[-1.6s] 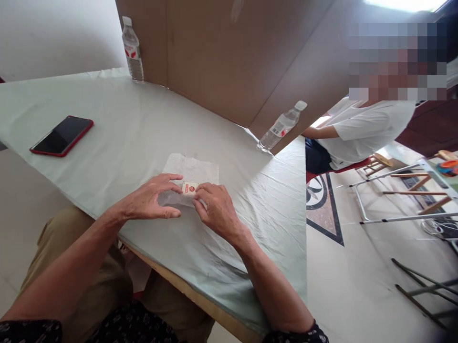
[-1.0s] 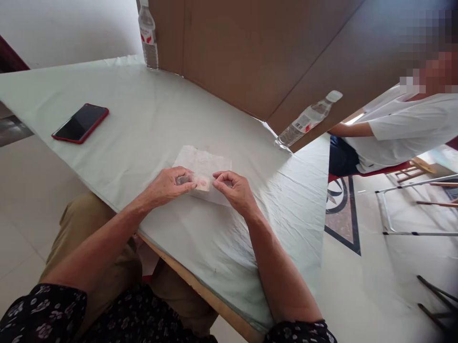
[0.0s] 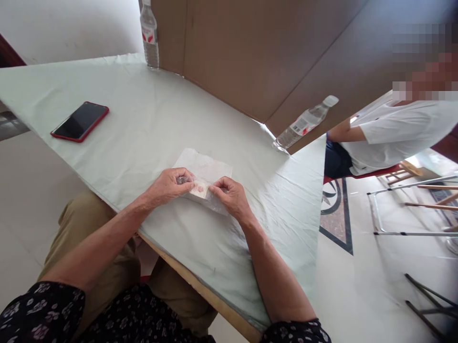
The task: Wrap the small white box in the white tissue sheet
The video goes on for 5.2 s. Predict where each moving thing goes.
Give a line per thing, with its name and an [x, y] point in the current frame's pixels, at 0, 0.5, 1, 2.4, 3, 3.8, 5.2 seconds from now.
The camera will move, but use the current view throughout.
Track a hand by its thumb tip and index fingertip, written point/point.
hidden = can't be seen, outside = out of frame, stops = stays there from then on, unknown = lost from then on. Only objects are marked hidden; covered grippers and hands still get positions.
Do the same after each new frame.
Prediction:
white tissue sheet: [203, 177] [204, 175] [204, 176] [203, 173] [209, 175] [216, 185] [206, 176]
left hand: [196, 184]/[192, 186] [195, 184]/[190, 187] [191, 181]/[188, 184] [184, 182]/[179, 180] [193, 180]/[191, 177] [199, 189]/[203, 188] [197, 191]/[206, 175]
right hand: [211, 186]/[216, 191] [203, 191]/[202, 193] [202, 194]/[198, 194] [198, 193]/[191, 189] [199, 193]/[192, 187] [233, 204]/[235, 198] [206, 192]/[210, 170]

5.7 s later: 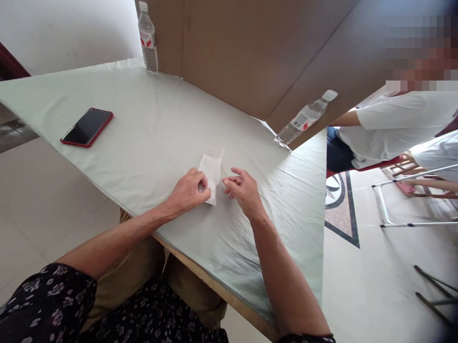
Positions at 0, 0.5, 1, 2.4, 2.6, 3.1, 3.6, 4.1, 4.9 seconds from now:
small white box with red logo: hidden hidden hidden [204, 196] [206, 193] [206, 188] [205, 191] [204, 190] [199, 181]
white tissue sheet: [211, 177] [211, 176] [212, 175] [205, 194] [208, 191] [207, 182] [206, 185] [204, 185] [199, 182]
left hand: [204, 189]/[203, 189] [205, 190]/[208, 185] [204, 190]/[213, 181] [206, 194]/[201, 186] [204, 190]/[203, 182] [206, 189]/[210, 172] [205, 188]/[210, 178] [206, 186]/[210, 174] [199, 171]/[201, 173]
right hand: [222, 181]/[226, 168] [215, 172]/[217, 167] [210, 171]/[215, 172] [208, 201]/[203, 186] [208, 193]/[206, 184] [211, 181]/[208, 178] [207, 185]/[206, 178] [208, 171]/[206, 172] [205, 175]/[203, 176]

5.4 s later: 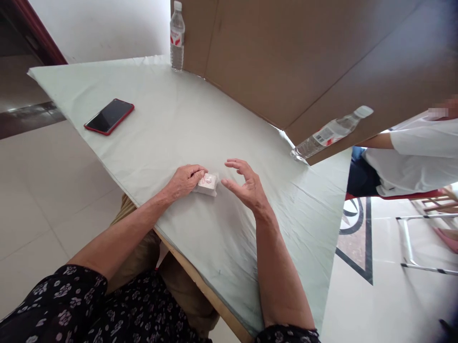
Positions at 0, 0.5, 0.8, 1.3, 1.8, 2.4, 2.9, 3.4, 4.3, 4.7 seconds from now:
left hand: [204, 172]/[208, 175] [201, 175]/[208, 169] [199, 190]/[209, 166] [201, 188]/[208, 161] [199, 190]/[207, 162] [197, 192]/[206, 164] [199, 190]/[207, 161] stops
right hand: [219, 180]/[220, 165] [205, 189]/[210, 165] [203, 193]/[209, 166] [208, 193]/[213, 160] [208, 195]/[212, 161] [204, 194]/[211, 162] [207, 191]/[211, 162] [209, 191]/[212, 162] [209, 183]/[211, 172] [211, 184]/[210, 172]

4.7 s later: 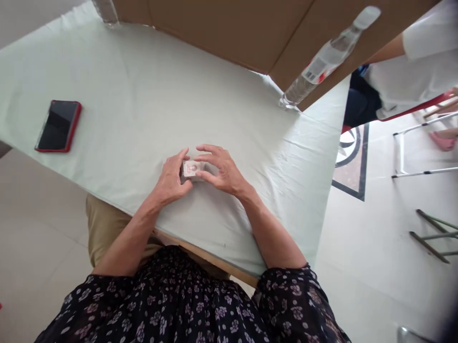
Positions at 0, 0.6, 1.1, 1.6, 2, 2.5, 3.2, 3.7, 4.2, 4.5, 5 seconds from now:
small white box with red logo: [190, 170] [190, 167] [195, 168] [198, 173] [193, 176] [195, 173] [201, 171] [201, 171] [201, 171] [200, 172] [265, 170]
white tissue sheet: [191, 170] [190, 166] [196, 160] [199, 157] [200, 159] [200, 160] [206, 156] [204, 155] [202, 170] [204, 173] [199, 172]
left hand: [188, 180]/[188, 149] [188, 179]/[190, 147] [191, 178]/[189, 143] [195, 176]/[191, 154] [195, 170]/[194, 151] [190, 171]/[190, 150] [168, 160]/[167, 158] [187, 169]/[186, 152] [180, 169]/[184, 167] [179, 190]/[189, 168] [176, 192]/[188, 171]
right hand: [195, 172]/[190, 160] [195, 162]/[192, 167] [203, 131]/[199, 136] [203, 111]/[200, 116] [216, 104]/[212, 113] [213, 157]/[211, 165] [235, 160]/[235, 161] [215, 168]/[216, 153] [209, 194]/[206, 196] [205, 181]/[202, 162] [263, 173]/[271, 156]

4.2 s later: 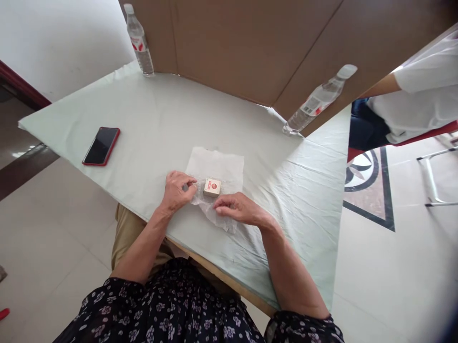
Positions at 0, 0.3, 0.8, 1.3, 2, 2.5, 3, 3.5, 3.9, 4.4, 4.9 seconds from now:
small white box with red logo: [212, 188] [211, 188] [271, 189] [268, 188] [265, 186] [212, 185] [211, 187] stops
white tissue sheet: [214, 186] [215, 189] [211, 187] [211, 187] [211, 187] [211, 187] [211, 187] [211, 187] [212, 176] [212, 173] [214, 176]
left hand: [194, 185]/[197, 183] [192, 203]/[202, 184] [189, 205]/[200, 187] [192, 197]/[199, 183] [203, 207]/[205, 182] [204, 207]/[204, 179] [201, 211]/[202, 185] [194, 210]/[200, 211] [201, 190]/[202, 186] [206, 181]/[208, 183] [207, 183]/[206, 185]
right hand: [219, 208]/[216, 210] [215, 196]/[213, 179] [269, 192]/[277, 177] [217, 210]/[218, 195] [258, 191]/[266, 179] [213, 192]/[214, 177] [212, 193]/[212, 179] [214, 195]/[218, 174] [222, 188]/[224, 189] [217, 182]/[220, 183] [219, 184]/[222, 187]

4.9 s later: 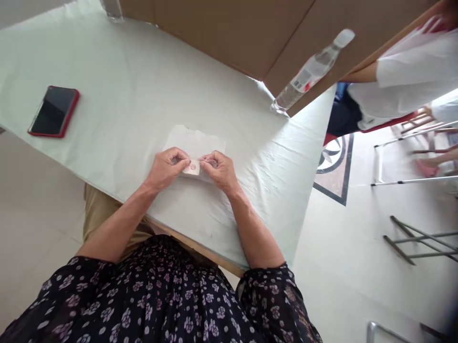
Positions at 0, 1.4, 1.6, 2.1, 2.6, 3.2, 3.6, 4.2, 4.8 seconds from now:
white tissue sheet: [195, 152] [191, 153] [190, 153] [191, 153] [196, 151] [200, 149] [206, 159] [203, 153] [195, 152]
left hand: [188, 160]/[187, 163] [160, 151]/[155, 143] [165, 164]/[151, 151] [170, 162]/[157, 169] [171, 163]/[167, 165] [182, 164]/[189, 162] [190, 167]/[194, 164] [193, 170]/[195, 170] [192, 171]/[195, 156]
right hand: [201, 161]/[205, 165] [191, 170]/[182, 165] [190, 170]/[182, 165] [191, 170]/[183, 165] [191, 169]/[183, 165] [192, 174]/[189, 171] [220, 176]/[228, 166] [206, 166]/[220, 146] [199, 167]/[202, 150]

